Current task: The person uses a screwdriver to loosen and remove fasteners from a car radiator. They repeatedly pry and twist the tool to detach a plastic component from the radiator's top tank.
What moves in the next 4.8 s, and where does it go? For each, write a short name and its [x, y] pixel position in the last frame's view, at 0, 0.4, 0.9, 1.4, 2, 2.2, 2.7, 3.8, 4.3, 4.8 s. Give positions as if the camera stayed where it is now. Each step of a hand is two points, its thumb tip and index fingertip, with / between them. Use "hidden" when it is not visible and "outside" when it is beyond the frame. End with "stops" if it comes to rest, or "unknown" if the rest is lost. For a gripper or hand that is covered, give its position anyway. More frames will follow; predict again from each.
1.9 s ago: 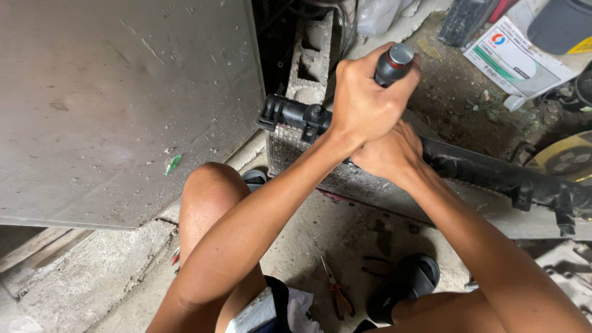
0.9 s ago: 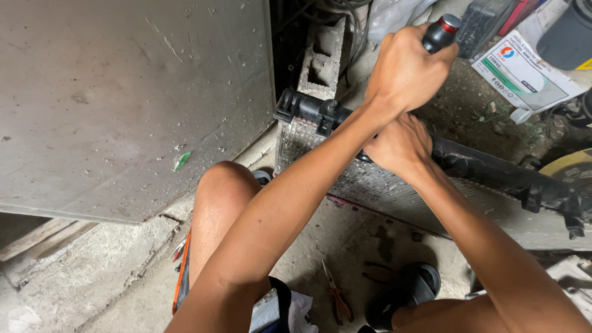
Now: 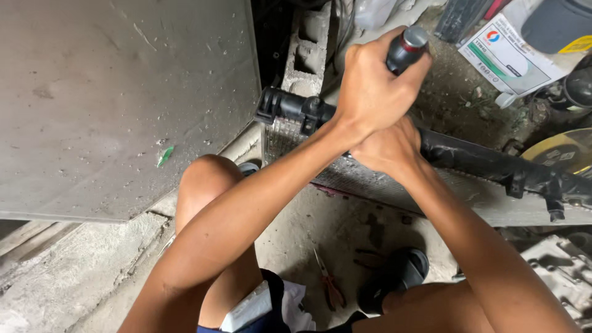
screwdriver with black and red handle: [405, 52] [404, 57] [426, 27] [415, 28] [383, 94] [385, 63] [401, 21] [366, 18] [386, 32] [382, 50]
left hand: [420, 54]/[414, 48] [420, 59]/[419, 54] [434, 41]/[424, 50] [431, 31]/[419, 24] [407, 86]/[395, 93] [403, 62]/[402, 65] [414, 32]/[401, 48] [382, 19]/[371, 29] [402, 34]/[395, 38] [402, 51]/[401, 52]
right hand: [356, 139]/[359, 129] [358, 141]/[362, 134] [356, 132]/[363, 122] [351, 132]/[365, 114] [355, 131]/[361, 117] [356, 133]/[365, 122] [351, 129]/[367, 124] [346, 125]/[354, 117] [347, 133]/[365, 126] [357, 138]/[369, 137]

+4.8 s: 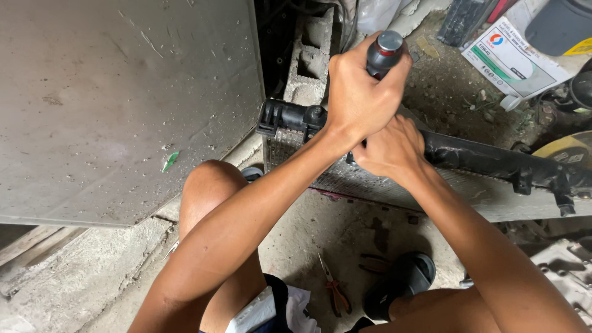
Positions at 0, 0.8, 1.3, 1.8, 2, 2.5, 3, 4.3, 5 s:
screwdriver with black and red handle: [383, 55] [402, 20] [403, 16] [386, 76] [382, 90] [375, 99] [387, 91] hidden [403, 69]
car radiator with black plastic tank: [435, 168] [437, 170] [438, 167] [436, 169] [438, 168] [439, 170] [437, 171] [443, 169] [451, 162]
left hand: [404, 55]/[402, 56] [414, 28]/[406, 46] [416, 27]/[407, 42] [407, 73]/[404, 70] [408, 81]/[393, 92] [402, 91]/[383, 104] [410, 86]/[399, 86] unknown
right hand: [360, 143]/[372, 141] [352, 130]/[371, 133] [353, 128]/[371, 126] [362, 141]/[368, 134] [361, 142]/[367, 129] [354, 144]/[363, 123] [358, 145]/[364, 132] [357, 135]/[373, 122] [372, 137]/[379, 125]

